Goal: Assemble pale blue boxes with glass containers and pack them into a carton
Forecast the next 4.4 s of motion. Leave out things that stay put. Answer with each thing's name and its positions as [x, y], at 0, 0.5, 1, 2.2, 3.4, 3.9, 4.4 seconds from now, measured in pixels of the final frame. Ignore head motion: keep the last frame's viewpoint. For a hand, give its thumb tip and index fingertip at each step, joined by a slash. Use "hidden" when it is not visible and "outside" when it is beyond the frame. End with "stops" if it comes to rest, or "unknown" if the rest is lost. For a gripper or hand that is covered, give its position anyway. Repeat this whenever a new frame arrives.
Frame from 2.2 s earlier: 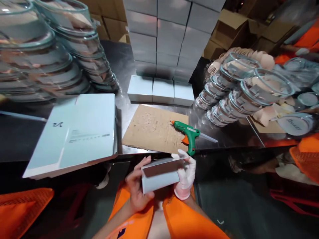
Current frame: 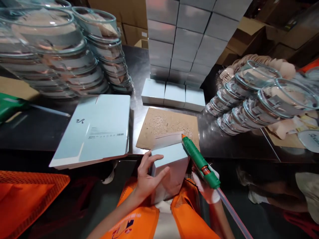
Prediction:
pale blue box: [168, 169] [166, 170] [169, 177] [178, 174] [175, 174] stops
round glass container: [294, 98] [294, 98] [294, 98] [294, 98] [192, 140] hidden hidden
left hand: [164, 166]/[161, 159] [158, 164]/[154, 157] [161, 169]/[152, 155] [174, 186]/[175, 160] [158, 171]/[162, 157] unknown

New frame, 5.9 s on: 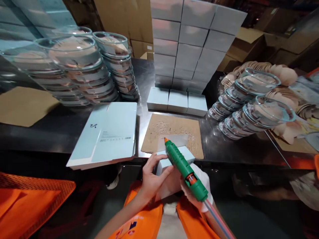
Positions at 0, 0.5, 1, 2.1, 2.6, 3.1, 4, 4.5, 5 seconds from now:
pale blue box: [170, 174] [171, 169] [170, 172] [171, 172] [189, 127] [200, 98] stops
pale blue box: [106, 133] [106, 133] [106, 133] [106, 133] [106, 133] [113, 131] [151, 186] [162, 179] [175, 171]
green hot glue gun: [184, 169] [208, 161] [203, 140] stops
left hand: [170, 164]/[168, 160] [165, 162]/[162, 158] [161, 163]/[159, 159] [157, 156]/[160, 158] [147, 159]/[134, 141] [105, 126]/[89, 127] [144, 181]/[151, 169] unknown
right hand: [182, 175]/[186, 178] [201, 171]/[200, 174] [204, 142]/[205, 147] [193, 182]/[192, 150] unknown

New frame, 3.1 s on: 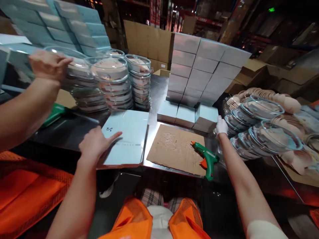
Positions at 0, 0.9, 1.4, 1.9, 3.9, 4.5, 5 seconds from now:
pale blue box: [124, 137] [152, 200] [165, 194] [179, 187] [174, 182] [171, 186] [173, 194]
green hot glue gun: [206, 157] [206, 157] [206, 157] [206, 157] [207, 177] [207, 157] [213, 159]
left hand: [119, 132]/[104, 132] [146, 194]/[153, 182] unknown

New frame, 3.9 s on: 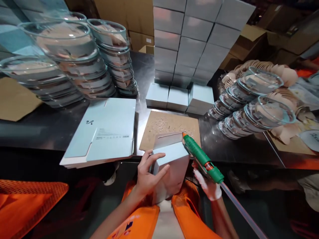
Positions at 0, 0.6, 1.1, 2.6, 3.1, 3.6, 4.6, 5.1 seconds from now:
pale blue box: [169, 167] [166, 171] [169, 178] [167, 168] [183, 148] [247, 131] [189, 166] [176, 162]
green hot glue gun: [202, 159] [202, 139] [204, 140] stops
round glass container: [274, 111] [274, 111] [274, 111] [269, 116] [271, 120] [251, 127] [205, 143] hidden
left hand: [164, 163]/[163, 157] [158, 165]/[157, 157] [157, 162]/[152, 149] [157, 175]/[152, 155] [167, 143]/[178, 146] [232, 121]/[242, 130] [168, 173]/[171, 145] unknown
right hand: [194, 170]/[196, 169] [202, 140]/[203, 145] [190, 166]/[179, 154] [262, 114]/[264, 109] [262, 122]/[261, 116] [269, 119]/[269, 117] [265, 185]/[296, 147] [220, 174]/[198, 139]

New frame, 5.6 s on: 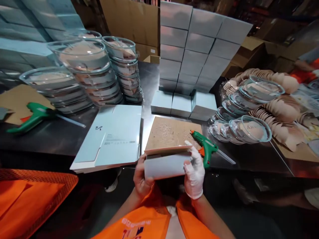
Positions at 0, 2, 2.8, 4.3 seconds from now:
pale blue box: [168, 164] [173, 174] [179, 178] [182, 97]
green hot glue gun: [205, 145] [204, 164] [199, 143] [199, 143]
left hand: [150, 179]/[147, 165] [166, 169]/[162, 163] [166, 168]/[162, 163] [142, 160]/[117, 145]
right hand: [185, 162]/[185, 153] [197, 175]/[198, 177] [187, 150]/[185, 145] [184, 108]/[184, 99]

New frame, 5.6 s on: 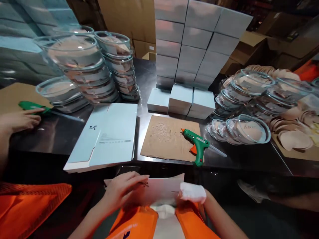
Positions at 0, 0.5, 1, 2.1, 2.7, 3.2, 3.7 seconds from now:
pale blue box: [152, 191] [155, 167] [171, 177] [166, 171] [167, 175] [163, 173] [164, 178]
green hot glue gun: [196, 142] [196, 142] [196, 142] [220, 144] [187, 170] [212, 157] [195, 140]
left hand: [141, 184]/[150, 175] [145, 182]/[141, 162] [159, 201]/[158, 175] [159, 164]/[157, 158] [166, 167]/[164, 161] [156, 166]/[153, 161] [156, 170]/[153, 163]

